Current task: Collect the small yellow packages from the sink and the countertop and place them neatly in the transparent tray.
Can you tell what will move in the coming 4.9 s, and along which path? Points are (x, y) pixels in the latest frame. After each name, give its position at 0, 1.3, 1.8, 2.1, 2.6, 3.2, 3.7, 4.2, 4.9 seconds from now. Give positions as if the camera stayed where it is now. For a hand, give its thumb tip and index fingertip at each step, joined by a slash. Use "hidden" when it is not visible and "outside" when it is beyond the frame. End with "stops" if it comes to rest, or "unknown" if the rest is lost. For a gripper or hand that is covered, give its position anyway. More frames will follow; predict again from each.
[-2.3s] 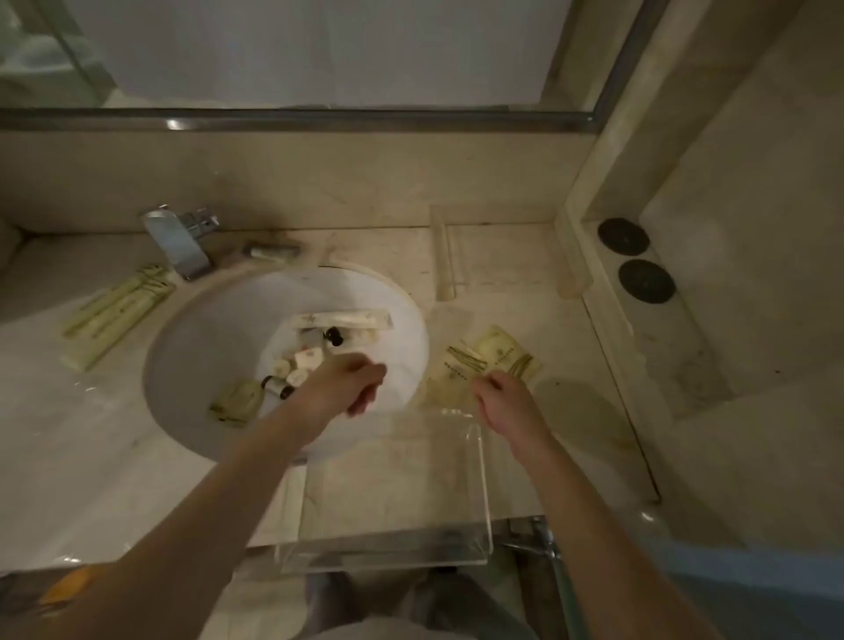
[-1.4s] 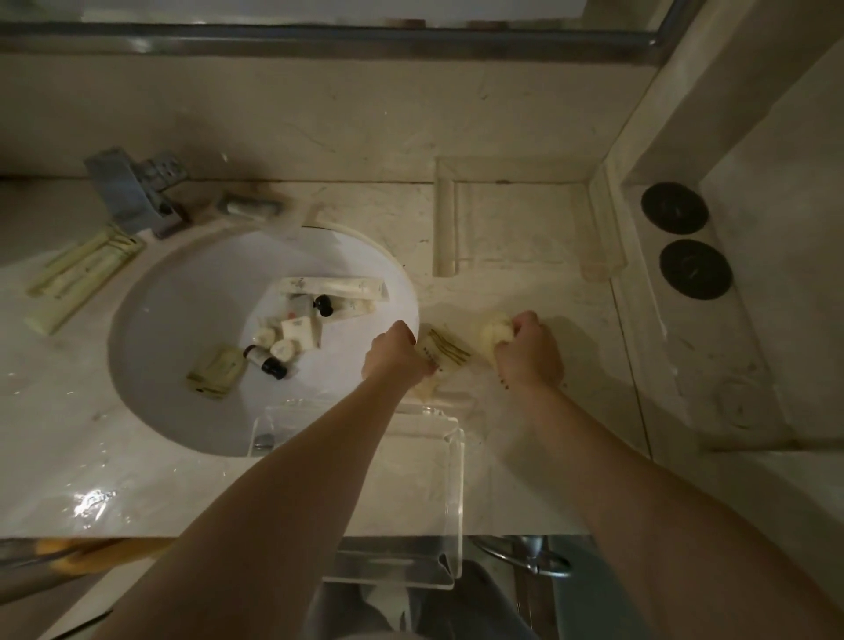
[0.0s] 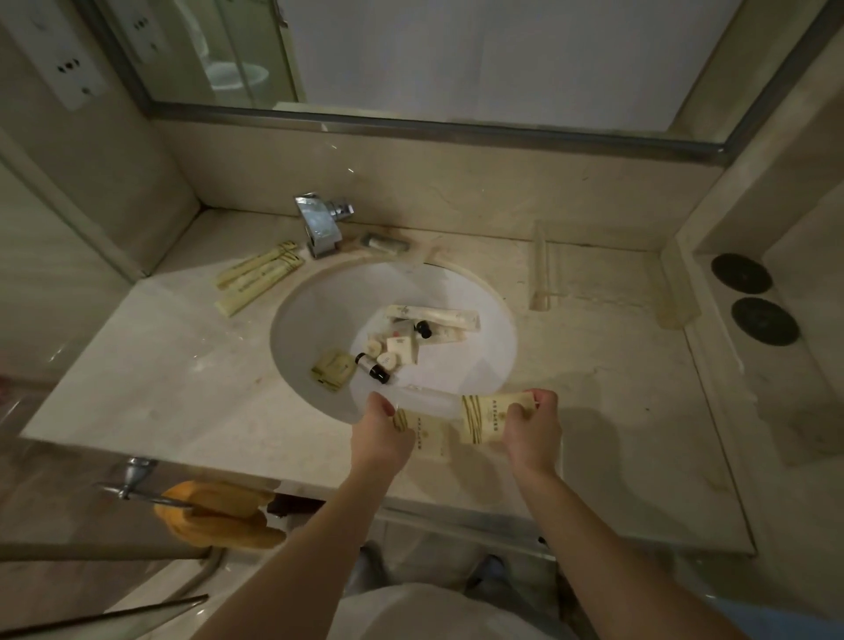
small yellow packet: (496, 417) (428, 433) (427, 443) stops
small yellow packet: (334, 369) (334, 369) (334, 369) (334, 369) (334, 369) (332, 375) (340, 330) (374, 308) (521, 360)
small yellow packet: (261, 274) (261, 274) (261, 274) (261, 274) (261, 274) (261, 274) (253, 275) (288, 263) (455, 356)
long yellow packet: (253, 265) (253, 265) (253, 265) (253, 265) (253, 265) (253, 265) (250, 260) (232, 271) (232, 271)
left hand: (401, 431)/(393, 414) (415, 449)/(402, 412) (335, 369)/(329, 371) (287, 345)/(289, 348) (266, 285)/(265, 279) (237, 280)/(225, 268) (227, 273)/(217, 264) (272, 274)/(275, 262) (447, 366)/(447, 352)
right hand: (521, 410)/(525, 395) (446, 421)/(452, 416) (428, 361)/(427, 363) (376, 346)/(376, 349) (326, 348)/(334, 345) (330, 364)/(340, 348) (343, 316)/(341, 312) (387, 306)/(387, 295) (533, 366)/(535, 355)

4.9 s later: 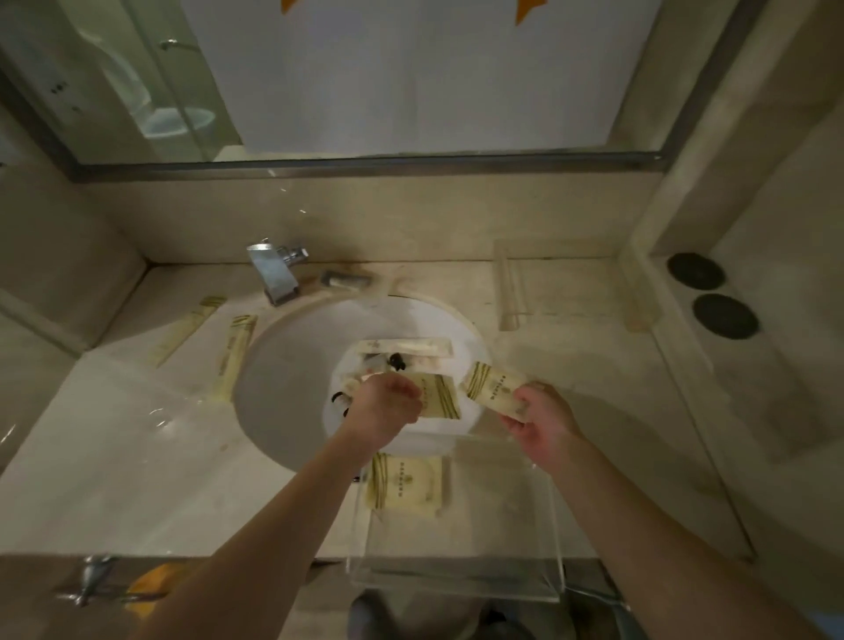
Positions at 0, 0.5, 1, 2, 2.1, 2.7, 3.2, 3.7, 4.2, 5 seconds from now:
small yellow packet: (496, 391) (553, 423) (524, 473) (474, 486) (471, 486) (457, 475) (467, 483) stops
small yellow packet: (429, 396) (481, 470) (467, 478) (447, 483) (446, 484) (439, 476) hidden hidden hidden hidden
long yellow packet: (187, 330) (187, 330) (187, 330) (187, 330) (187, 330) (187, 330) (187, 330) (187, 330) (185, 329) (211, 335)
long yellow packet: (235, 358) (235, 358) (235, 358) (235, 358) (235, 358) (235, 358) (235, 358) (235, 358) (246, 349) (258, 351)
left hand: (421, 409)/(418, 394) (484, 448)/(489, 444) (454, 456)/(459, 443) (431, 503)/(436, 468) (431, 503)/(436, 468) (420, 501)/(430, 463) (381, 418)/(374, 414) (163, 374)/(165, 377) (160, 348)/(150, 354) (209, 380)/(204, 369)
right hand: (509, 394)/(510, 382) (567, 417)/(568, 400) (539, 466)/(531, 442) (474, 481)/(484, 461) (472, 479)/(484, 463) (460, 511)/(465, 479) (426, 420)/(431, 422) (265, 360)/(276, 367) (216, 368)/(240, 371) (249, 372)/(270, 371)

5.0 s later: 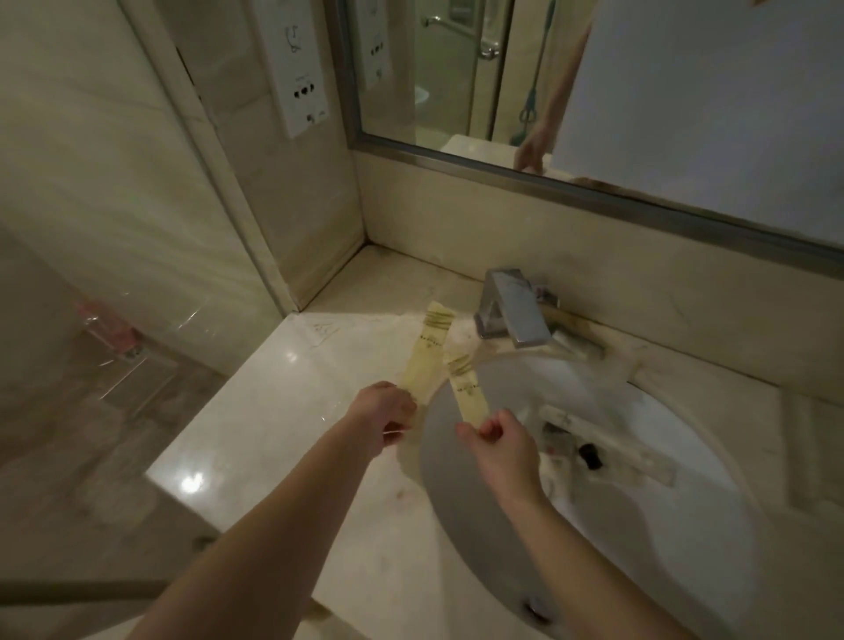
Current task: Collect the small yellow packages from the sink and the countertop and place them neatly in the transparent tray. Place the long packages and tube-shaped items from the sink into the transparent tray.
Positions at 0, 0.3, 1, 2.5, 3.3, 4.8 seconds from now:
long yellow packet: (426, 359) (453, 429) (639, 583) outside outside outside
long yellow packet: (470, 399) (524, 458) (702, 610) outside outside outside
left hand: (412, 412)/(412, 399) (499, 506)/(498, 475) outside outside outside (578, 483)/(581, 493)
right hand: (460, 426)/(488, 440) (549, 487)/(550, 459) (715, 629)/(715, 636) outside outside (661, 503)/(657, 482)

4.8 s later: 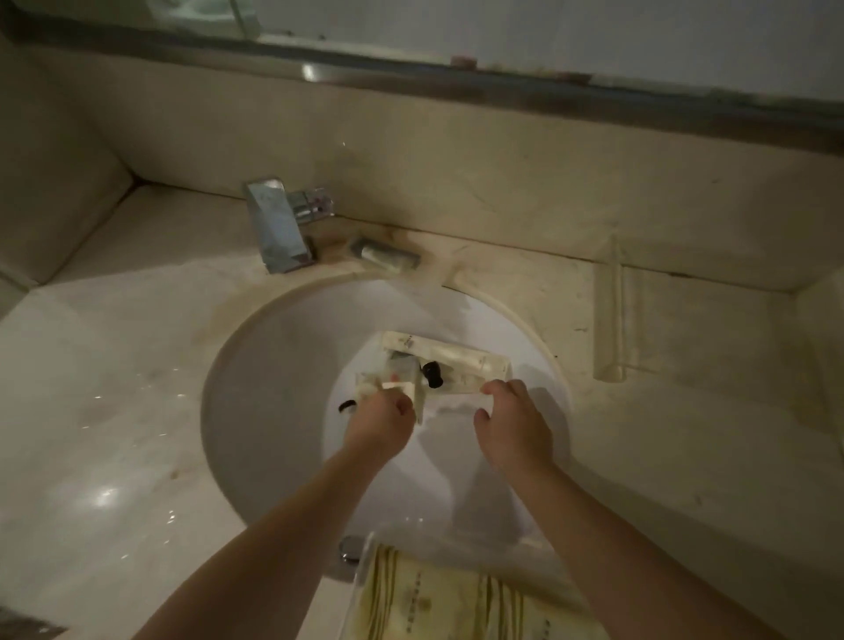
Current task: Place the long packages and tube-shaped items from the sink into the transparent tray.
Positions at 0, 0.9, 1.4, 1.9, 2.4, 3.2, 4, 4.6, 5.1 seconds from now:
long white packet: (446, 354) (434, 358) (454, 317) (511, 337) (571, 481) (522, 604) (484, 576) (475, 579) (475, 579)
long white packet: (459, 383) (449, 400) (471, 375) (486, 413) (537, 549) outside (476, 629) (465, 624) (465, 624)
left hand: (401, 407)/(410, 416) (421, 410)/(432, 378) (464, 376)/(459, 368) (440, 436)/(444, 407) (375, 536)/(388, 504) (375, 586)/(383, 591) (409, 612)/(431, 580) (388, 545)/(395, 510) (311, 437)/(316, 436)
right hand: (482, 406)/(482, 386) (472, 385)/(475, 375) (506, 353)/(517, 352) (595, 379)/(632, 380) (689, 539)/(727, 558) outside (563, 631)/(567, 620) (583, 579)/(582, 584) (510, 473)/(508, 481)

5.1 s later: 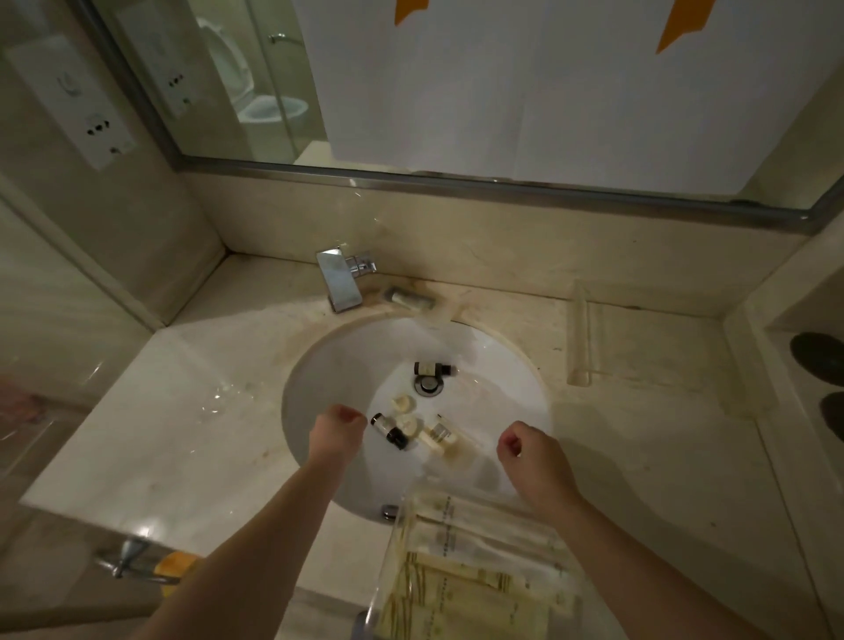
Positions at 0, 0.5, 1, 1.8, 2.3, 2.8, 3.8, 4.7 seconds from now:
razor kit in clear wrapper: (411, 300) (411, 300) (411, 300) (436, 321) (499, 375) (538, 458) (507, 555) (486, 602)
small white box in clear wrapper: (443, 439) (443, 439) (451, 434) (435, 397) (439, 409) (462, 463) (426, 606) (418, 602)
left hand: (363, 423)/(365, 423) (397, 410)/(400, 409) (425, 443)/(449, 413) (442, 410)/(433, 395) (430, 443)/(430, 417) (444, 498)/(440, 488) (401, 636)/(427, 593) (449, 583)/(448, 574)
right hand: (503, 444)/(502, 450) (466, 408)/(466, 410) (438, 328)/(438, 293) (473, 323)/(461, 319) (530, 382)/(531, 383) (562, 457)/(563, 458) (550, 577)/(540, 570) (548, 613)/(534, 615)

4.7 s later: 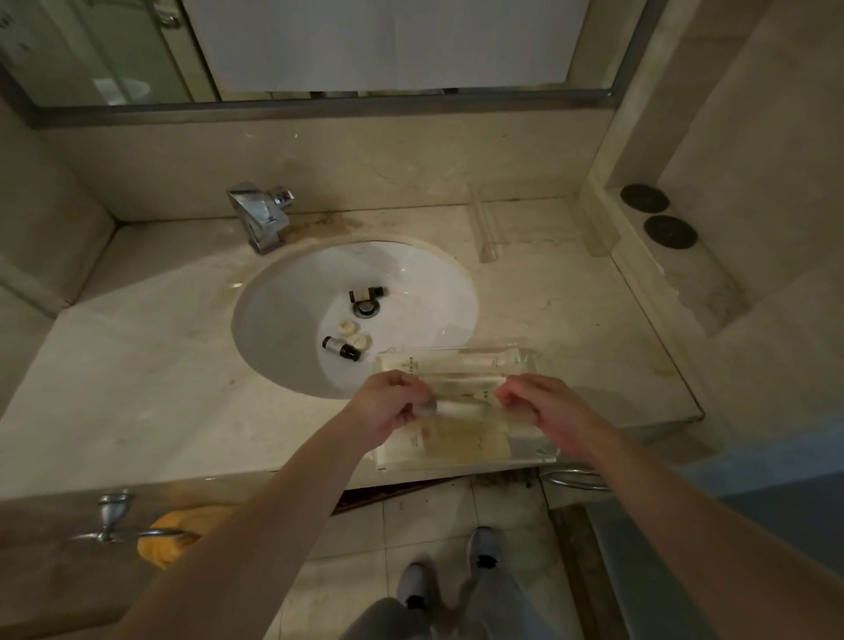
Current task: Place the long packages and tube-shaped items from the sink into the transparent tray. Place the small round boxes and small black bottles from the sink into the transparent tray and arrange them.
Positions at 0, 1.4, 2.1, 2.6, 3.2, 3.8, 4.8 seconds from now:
razor kit in clear wrapper: (459, 408) (462, 431) (474, 432) stops
small round white box: (347, 327) (347, 327) (347, 327) (347, 324) (344, 297) (397, 298) (470, 387)
small round white box: (357, 342) (357, 342) (357, 342) (359, 344) (378, 325) (434, 296) (513, 386)
left hand: (429, 398)/(426, 391) (409, 448)/(399, 428) (325, 331)/(325, 331) (345, 334)/(349, 318) (357, 310)/(341, 295) (400, 315)/(392, 303) (461, 395)/(473, 379)
right hand: (503, 388)/(494, 395) (464, 428)/(462, 410) (411, 326)/(408, 321) (366, 347)/(350, 337) (373, 328)/(374, 321) (434, 293)/(435, 288) (513, 384)/(508, 374)

